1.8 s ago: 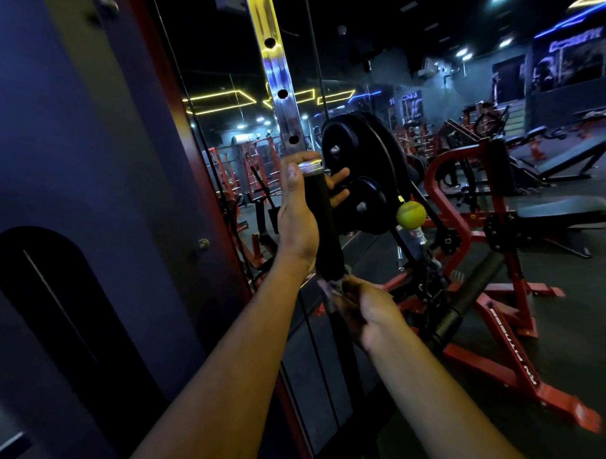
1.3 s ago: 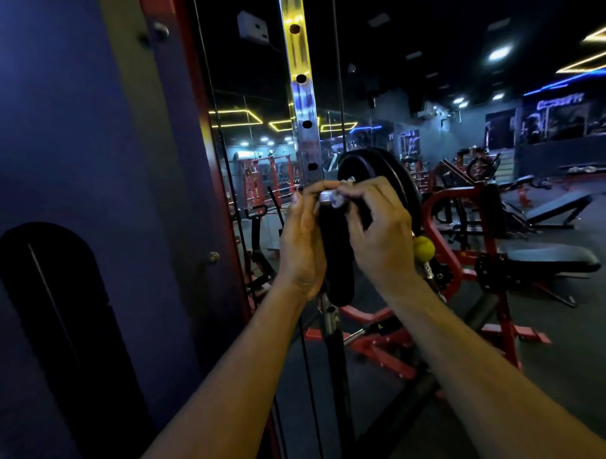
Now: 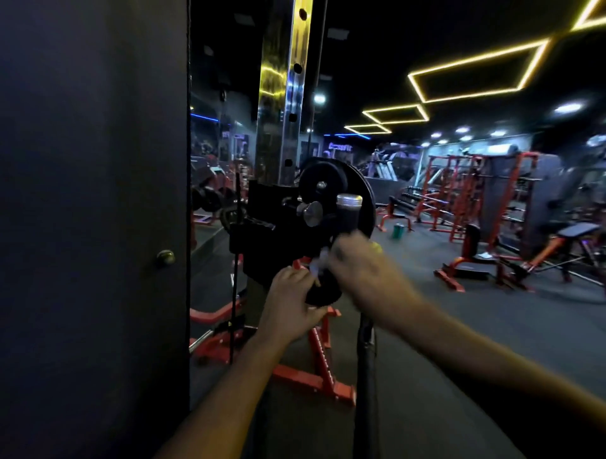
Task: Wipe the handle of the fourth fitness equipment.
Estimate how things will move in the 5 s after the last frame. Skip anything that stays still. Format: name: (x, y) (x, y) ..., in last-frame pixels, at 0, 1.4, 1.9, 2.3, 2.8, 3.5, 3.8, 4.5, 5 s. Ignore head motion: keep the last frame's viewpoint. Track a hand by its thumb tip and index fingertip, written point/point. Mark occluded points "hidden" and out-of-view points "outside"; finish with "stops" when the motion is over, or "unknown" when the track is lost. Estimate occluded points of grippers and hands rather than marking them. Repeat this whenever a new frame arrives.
small crumpled white wipe: (321, 262) (342, 267) (364, 240) (358, 264) (350, 294) outside outside outside outside
black straight cable bar handle: (366, 348) (366, 348) (366, 348) (366, 348) (366, 348) (386, 348) (389, 355) (391, 366) (392, 361)
left hand: (324, 307)/(314, 292) (321, 300)/(317, 289) (322, 299)/(314, 291) (321, 298)/(313, 293) (314, 301)/(310, 285) (390, 457)/(376, 424) outside outside outside
right hand: (330, 266)/(324, 262) (359, 266)/(349, 252) (357, 246)/(343, 238) (355, 215)/(332, 206) (354, 271)/(333, 274) outside/(419, 444) outside outside outside

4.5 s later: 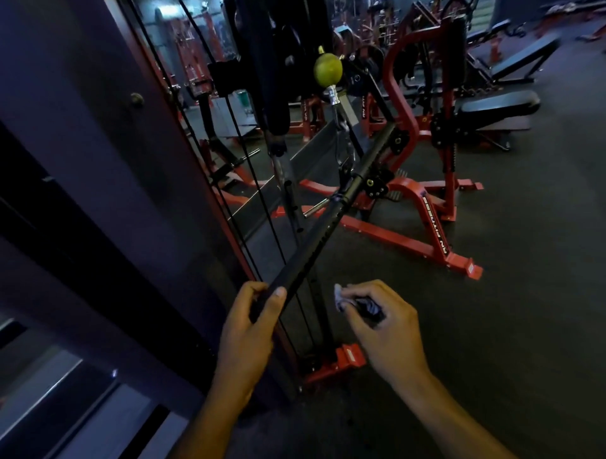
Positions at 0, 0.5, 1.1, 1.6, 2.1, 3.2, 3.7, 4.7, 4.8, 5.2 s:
small crumpled white wipe: (352, 302) (353, 304) (344, 257) (299, 291) (321, 290) (313, 268) (311, 305) (350, 258) (336, 262) (343, 214)
black straight cable bar handle: (348, 193) (361, 191) (345, 194) (341, 199) (344, 193) (357, 194) (365, 191) (372, 188) (369, 186) (345, 188)
left hand: (282, 285)/(281, 294) (269, 282)/(292, 287) (316, 319)/(294, 297) (301, 320)/(285, 303) (307, 320)/(288, 306) (293, 308)/(301, 291) (297, 305)/(307, 301) (312, 306)/(322, 302) (312, 302)/(318, 293) (285, 301)/(287, 274)
right hand: (342, 306)/(342, 295) (344, 309)/(344, 298) (332, 259)/(332, 243) (303, 297)/(292, 284) (321, 294)/(316, 276) (323, 278)/(314, 263) (322, 312)/(311, 301) (355, 267)/(351, 255) (335, 290)/(327, 272) (357, 218)/(341, 207)

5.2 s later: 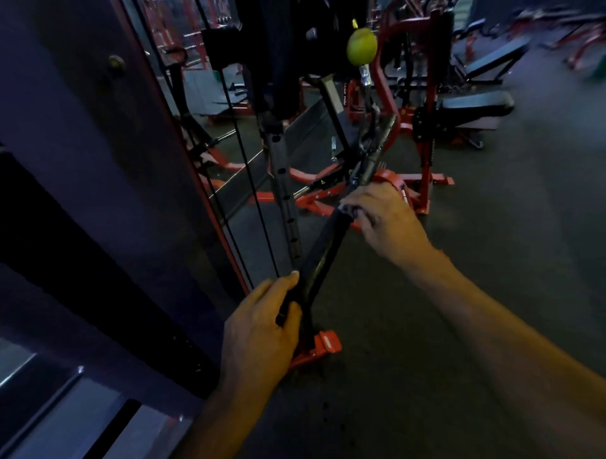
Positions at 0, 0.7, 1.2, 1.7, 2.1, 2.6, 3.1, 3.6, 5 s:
small crumpled white wipe: (348, 208) (291, 287) (361, 198) (264, 291) (346, 232) (315, 230) (312, 235) (305, 244) (321, 217)
black straight cable bar handle: (358, 182) (350, 178) (358, 172) (358, 183) (355, 184) (349, 187) (351, 188) (347, 185) (344, 191)
left hand: (290, 300)/(293, 271) (282, 305)/(283, 297) (274, 296)/(282, 274) (263, 292)/(270, 286) (253, 294)/(265, 292) (251, 300)/(263, 298) (252, 300)/(265, 299) (252, 297)/(265, 295) (243, 305)/(263, 310)
right hand: (362, 213)/(346, 201) (288, 291)/(281, 278) (361, 195)/(356, 188) (267, 295)/(259, 284) (342, 236)/(334, 224) (312, 232)/(307, 223) (309, 242)/(303, 229) (306, 247)/(299, 240) (329, 232)/(323, 217)

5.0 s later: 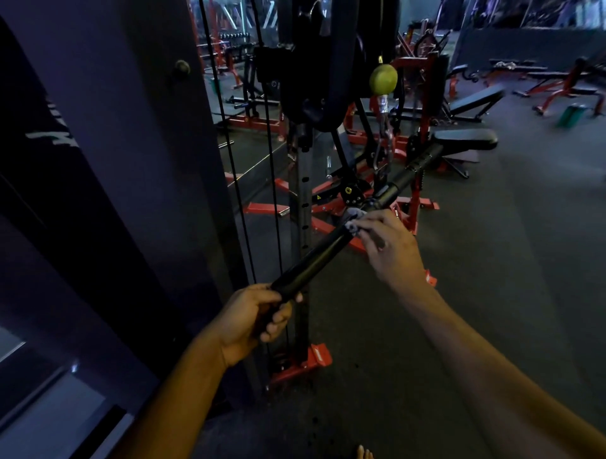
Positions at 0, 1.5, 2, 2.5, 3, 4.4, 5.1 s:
small crumpled white wipe: (355, 221) (333, 226) (358, 209) (340, 219) (345, 215) (326, 215) (328, 226)
black straight cable bar handle: (383, 198) (383, 197) (382, 187) (381, 190) (371, 187) (365, 190) (360, 193)
left hand: (281, 297)/(301, 302) (269, 284)/(284, 255) (308, 273)/(292, 273) (296, 277)/(288, 269) (274, 291)/(267, 283) (303, 268)/(288, 268) (319, 272)/(300, 273)
right hand: (361, 235)/(357, 220) (338, 231)/(330, 220) (361, 214)/(358, 205) (338, 222)/(333, 216) (343, 218)/(336, 204) (346, 226)/(333, 209) (329, 237)/(316, 225)

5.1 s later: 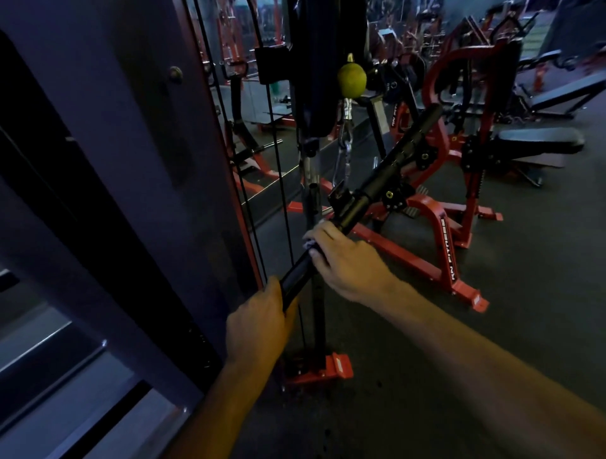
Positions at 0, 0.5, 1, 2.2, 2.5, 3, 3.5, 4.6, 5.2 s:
small crumpled white wipe: (312, 241) (313, 260) hidden (356, 272) (287, 302) (245, 331) (244, 323) (262, 293) (233, 306)
black straight cable bar handle: (356, 206) (366, 206) (366, 206) (348, 212) (341, 217) (318, 227) (323, 218) (339, 215) (327, 216)
left hand: (300, 290)/(281, 289) (312, 290)/(292, 286) (317, 290)/(298, 278) (275, 321)/(278, 292) (246, 315)/(279, 327) (249, 334)/(267, 307) (256, 329)/(260, 310) (255, 314)/(263, 296) (244, 309)/(246, 304)
right hand: (310, 254)/(302, 239) (321, 271)/(311, 250) (301, 248)/(319, 260) (353, 281)/(350, 270) (292, 312)/(287, 289) (240, 341)/(242, 308) (244, 333)/(243, 315) (253, 303)/(256, 284) (233, 312)/(232, 301)

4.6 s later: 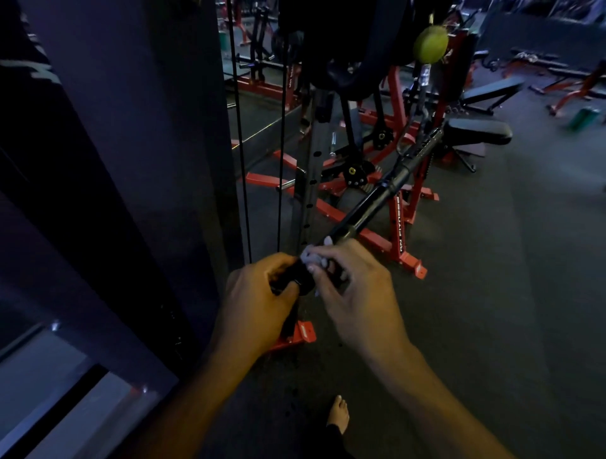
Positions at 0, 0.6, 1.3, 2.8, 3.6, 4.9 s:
small crumpled white wipe: (316, 258) (286, 272) (338, 237) (341, 241) (325, 241) (345, 245)
black straight cable bar handle: (393, 182) (384, 182) (390, 183) (404, 184) (407, 184) (416, 182)
left hand: (297, 281)/(307, 262) (287, 276)/(293, 270) (287, 286)/(282, 240) (294, 275)/(305, 259) (301, 271)/(311, 275) (324, 282)/(337, 249)
right hand: (310, 268)/(306, 250) (289, 278)/(281, 268) (341, 229)/(334, 224) (344, 245)/(335, 224) (336, 262)/(327, 235) (355, 254)/(348, 232)

